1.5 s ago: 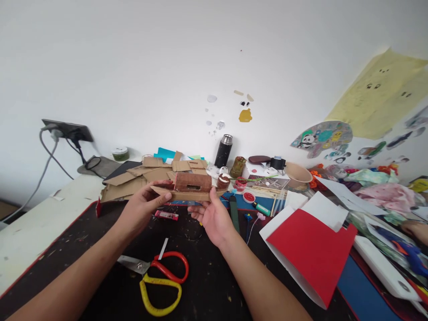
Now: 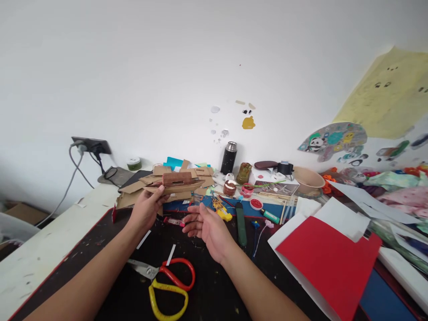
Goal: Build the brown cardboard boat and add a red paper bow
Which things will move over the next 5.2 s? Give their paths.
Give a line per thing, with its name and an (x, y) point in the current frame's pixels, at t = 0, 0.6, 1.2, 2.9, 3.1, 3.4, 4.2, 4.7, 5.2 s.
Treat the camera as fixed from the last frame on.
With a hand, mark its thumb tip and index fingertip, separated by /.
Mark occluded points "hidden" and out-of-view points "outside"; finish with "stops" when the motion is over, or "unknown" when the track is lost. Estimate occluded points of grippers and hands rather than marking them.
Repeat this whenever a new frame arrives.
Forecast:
brown cardboard boat: (176, 184) (176, 184) (175, 182) (163, 231) (163, 229) (172, 220) (189, 201) (185, 200) (178, 204)
left hand: (165, 184)/(162, 185) (166, 184)/(161, 189) (176, 194)/(161, 184) unknown
right hand: (201, 200)/(189, 211) (197, 203)/(186, 213) (194, 206)/(184, 216) (191, 208)/(192, 212) (191, 208)/(193, 213) (187, 214)/(195, 196) (202, 199)/(204, 200) (188, 214)/(198, 204) (182, 222)/(194, 210)

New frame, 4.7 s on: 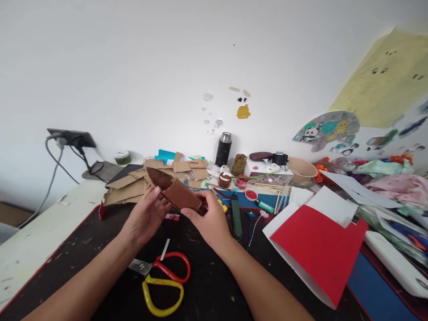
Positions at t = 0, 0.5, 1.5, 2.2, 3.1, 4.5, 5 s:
brown cardboard boat: (177, 194) (170, 199) (167, 199) (174, 201) (177, 206) stops
left hand: (164, 186)/(167, 182) (180, 200)/(168, 188) (178, 204)/(166, 184) (176, 211)/(179, 185) (175, 222)/(180, 185) (177, 224)/(183, 190) (177, 222)/(182, 187)
right hand: (181, 209)/(192, 197) (175, 216)/(187, 204) (176, 222)/(177, 202) (176, 217)/(178, 213) (175, 221)/(184, 224) (174, 222)/(184, 224) (178, 219)/(186, 223)

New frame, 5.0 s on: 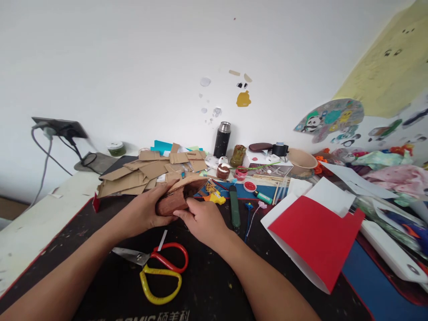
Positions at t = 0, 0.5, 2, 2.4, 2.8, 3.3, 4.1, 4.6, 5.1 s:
brown cardboard boat: (175, 197) (175, 199) (172, 200) (171, 189) (175, 189) stops
left hand: (174, 213)/(179, 178) (164, 208)/(172, 185) (170, 189)/(175, 186) (170, 186)/(174, 179) (171, 187)/(175, 178) (171, 187)/(174, 179) (169, 184)/(171, 180) (173, 188)/(173, 180) (173, 188)/(172, 183)
right hand: (175, 211)/(183, 214) (174, 207)/(188, 211) (187, 189)/(186, 184) (181, 194)/(181, 189) (180, 197)/(182, 193) (175, 202)/(182, 194) (179, 198)/(182, 195) (170, 206)/(180, 195) (170, 206)/(179, 194)

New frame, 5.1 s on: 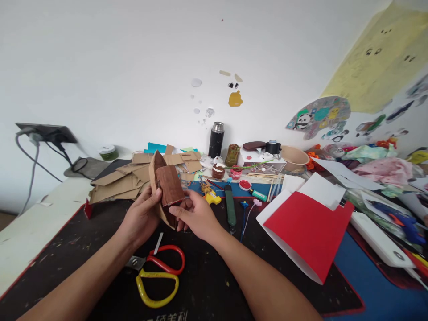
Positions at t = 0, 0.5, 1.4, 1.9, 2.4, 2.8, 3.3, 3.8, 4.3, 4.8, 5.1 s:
brown cardboard boat: (168, 188) (169, 189) (153, 183) (176, 181) (167, 174) (167, 175) (168, 176) (167, 176) (170, 176) (167, 172) (171, 177)
left hand: (166, 190)/(166, 185) (167, 191)/(167, 185) (160, 186)/(161, 178) (158, 182)/(158, 180) (156, 176)/(150, 176) (154, 176)/(147, 182) (154, 176)/(151, 181) (154, 177)/(149, 183) (157, 178)/(152, 179) (150, 175)/(147, 178) (153, 181)/(151, 179)
right hand: (164, 209)/(174, 196) (166, 208)/(175, 195) (182, 190)/(187, 182) (205, 174)/(203, 181) (212, 171)/(205, 176) (209, 173)/(203, 178) (206, 174)/(201, 180) (208, 173)/(204, 180) stops

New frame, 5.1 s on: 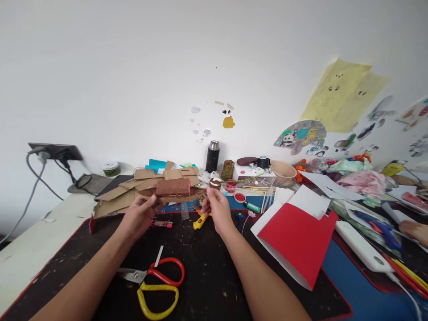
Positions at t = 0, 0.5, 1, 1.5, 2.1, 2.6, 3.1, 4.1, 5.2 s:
left hand: (157, 194)/(154, 193) (160, 196)/(156, 190) (159, 196)/(156, 187) (155, 193)/(152, 193) (154, 192)/(153, 191) (160, 193)/(158, 189) (164, 195)/(158, 189) stops
right hand: (206, 186)/(205, 195) (204, 188)/(203, 194) (203, 189)/(200, 192) (201, 190)/(199, 194) (200, 191)/(200, 190) (193, 197)/(192, 191) stops

